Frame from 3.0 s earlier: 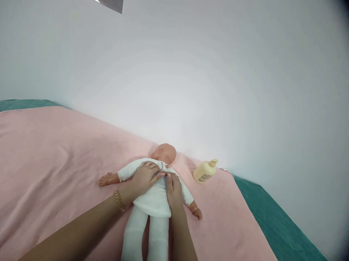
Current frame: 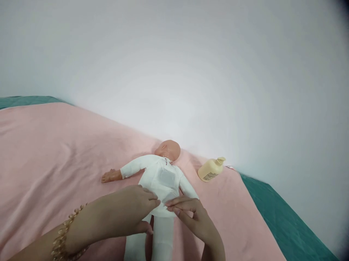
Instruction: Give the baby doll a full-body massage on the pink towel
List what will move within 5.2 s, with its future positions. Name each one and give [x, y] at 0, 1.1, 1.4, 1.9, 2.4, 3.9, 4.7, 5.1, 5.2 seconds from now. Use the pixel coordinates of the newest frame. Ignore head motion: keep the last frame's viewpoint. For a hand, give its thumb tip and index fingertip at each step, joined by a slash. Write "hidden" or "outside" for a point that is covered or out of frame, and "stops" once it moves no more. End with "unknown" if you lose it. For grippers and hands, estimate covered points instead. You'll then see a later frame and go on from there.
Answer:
right hand: [173, 208]/[165, 210] [167, 197]/[161, 198] [166, 193]/[160, 195] [169, 182]/[169, 171] [171, 177]/[167, 172] [173, 171]/[166, 169] [169, 174]/[167, 165] [175, 180]/[169, 177] [173, 191]/[165, 193]

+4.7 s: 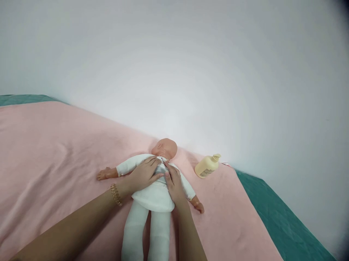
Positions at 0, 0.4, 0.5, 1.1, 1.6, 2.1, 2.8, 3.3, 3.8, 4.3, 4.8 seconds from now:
left hand: [163, 174]/[165, 164] [162, 179]/[163, 169] [160, 195]/[162, 188] unknown
right hand: [166, 171]/[164, 162] [172, 176]/[166, 174] [170, 187]/[162, 188] [163, 210]/[156, 213] [167, 202]/[159, 202] [160, 203]/[152, 204] [162, 194]/[156, 194] [165, 190]/[157, 189] [162, 190]/[155, 187] [170, 175]/[166, 171] [163, 166]/[158, 168]

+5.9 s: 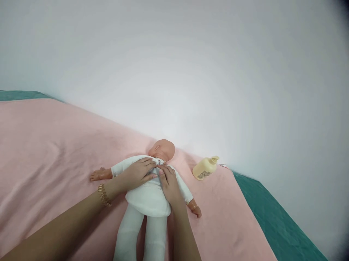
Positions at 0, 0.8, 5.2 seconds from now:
right hand: [161, 170]/[156, 166] [161, 170]/[160, 163] [162, 195]/[150, 197]

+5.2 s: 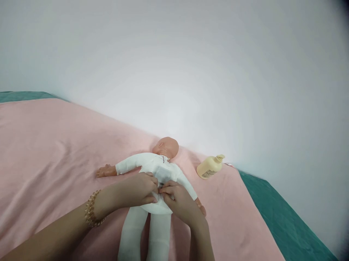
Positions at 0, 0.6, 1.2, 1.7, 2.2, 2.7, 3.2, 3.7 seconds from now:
right hand: [166, 194]/[154, 195] [168, 189]/[157, 186] [163, 191]/[154, 191] [167, 175]/[162, 176] [163, 176]/[163, 167] [161, 176]/[162, 167] [165, 174]/[163, 166] [164, 174]/[163, 166]

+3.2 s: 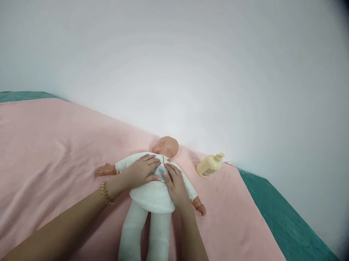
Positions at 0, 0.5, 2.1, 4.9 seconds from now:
left hand: [161, 180]/[162, 164] [160, 178]/[162, 165] [156, 230]/[156, 224] unknown
right hand: [164, 172]/[163, 164] [164, 172]/[163, 165] [163, 208]/[152, 215] [167, 187]/[158, 192]

